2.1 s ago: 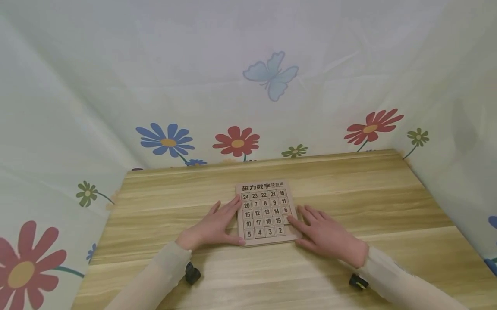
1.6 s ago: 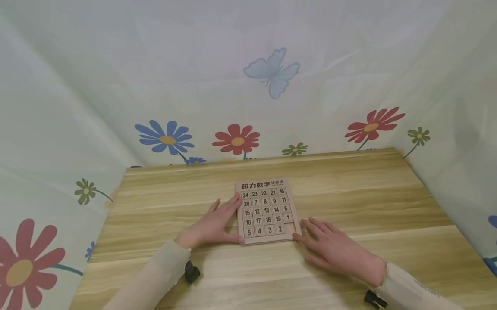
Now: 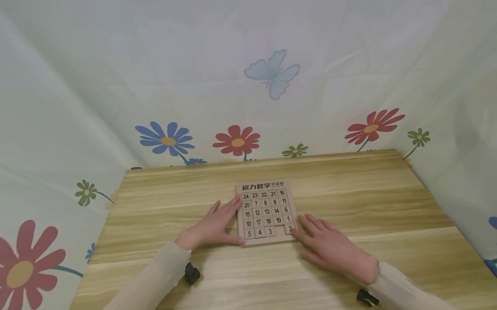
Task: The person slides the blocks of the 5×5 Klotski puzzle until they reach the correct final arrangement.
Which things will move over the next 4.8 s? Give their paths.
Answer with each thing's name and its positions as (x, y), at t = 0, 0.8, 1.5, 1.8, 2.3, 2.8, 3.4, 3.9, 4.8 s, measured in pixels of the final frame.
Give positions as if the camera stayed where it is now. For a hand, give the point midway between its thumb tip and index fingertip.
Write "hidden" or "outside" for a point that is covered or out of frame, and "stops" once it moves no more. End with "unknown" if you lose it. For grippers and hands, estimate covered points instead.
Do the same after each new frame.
number 3 tile: (270, 232) (280, 231) stops
number 4 tile: (260, 232) (260, 232) (260, 232) (270, 231) stops
number 5 tile: (249, 233) (249, 233) (249, 233) (249, 233) (249, 233) (260, 233) stops
right hand: (288, 240) (284, 238) (263, 238) (273, 238) (255, 238) (259, 238) (249, 231) (249, 241) (247, 230)

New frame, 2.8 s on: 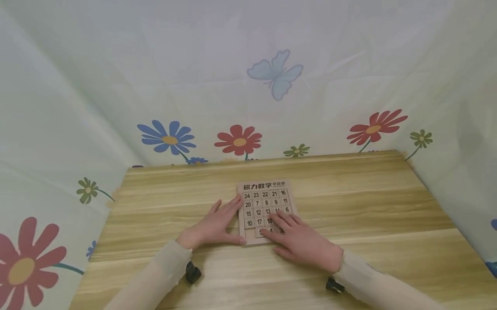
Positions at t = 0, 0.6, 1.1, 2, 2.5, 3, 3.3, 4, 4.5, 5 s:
number 10 tile: (249, 223) (250, 224) (251, 233) stops
number 15 tile: (248, 214) (248, 214) (248, 214) (249, 220) stops
number 20 tile: (248, 204) (248, 204) (248, 204) (248, 204) (248, 204) (248, 204) (248, 205) (249, 214) stops
right hand: (260, 238) (250, 231) (250, 241) (248, 230) (247, 226) (243, 216) (246, 210) (245, 207) (244, 210) (254, 203)

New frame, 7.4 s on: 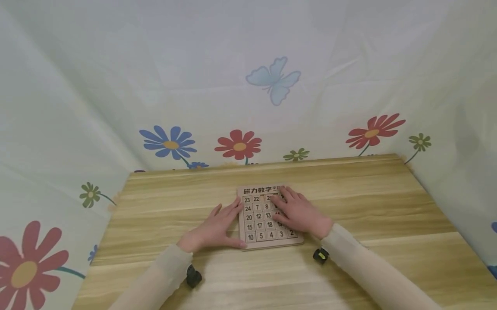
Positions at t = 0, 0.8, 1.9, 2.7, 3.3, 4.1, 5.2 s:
number 2 tile: (292, 233) (292, 233) (292, 233) (292, 233) (292, 233) (292, 233) (290, 223)
right hand: (266, 205) (278, 203) (280, 208) (286, 219) (285, 216) (287, 221) (288, 231)

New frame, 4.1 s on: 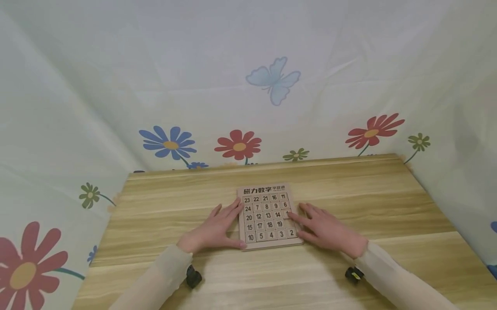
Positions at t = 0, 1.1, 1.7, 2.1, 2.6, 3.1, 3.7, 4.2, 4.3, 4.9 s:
number 2 tile: (292, 232) (290, 223) stops
number 5 tile: (261, 236) (261, 236) (261, 236) (261, 236) (261, 236) (261, 236) (261, 236) (261, 236) (262, 237) (272, 236)
right hand: (287, 221) (288, 231) (289, 241) (283, 244) (278, 243) (272, 242) (280, 241) (260, 243) stops

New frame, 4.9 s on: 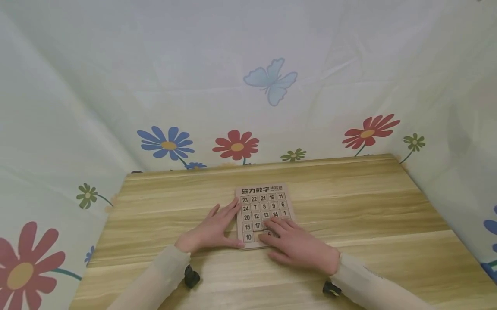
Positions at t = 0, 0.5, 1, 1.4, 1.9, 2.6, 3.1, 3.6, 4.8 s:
number 10 tile: (248, 237) (257, 236) stops
number 15 tile: (248, 227) (248, 227) (248, 228) (249, 238) stops
right hand: (258, 242) (255, 243) (249, 235) (249, 242) (246, 227) (248, 233) (245, 216) (247, 224) (249, 207)

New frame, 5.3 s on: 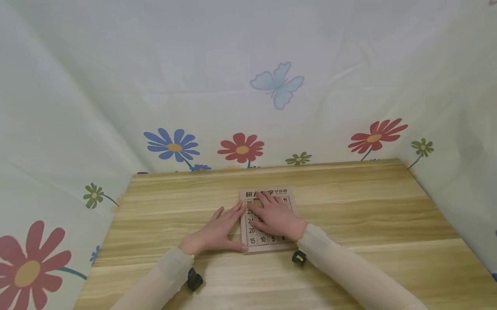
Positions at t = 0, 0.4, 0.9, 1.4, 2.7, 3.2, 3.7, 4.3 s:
right hand: (245, 211) (266, 208) (256, 209) (277, 205) (281, 208) (286, 226) (285, 218) (290, 232)

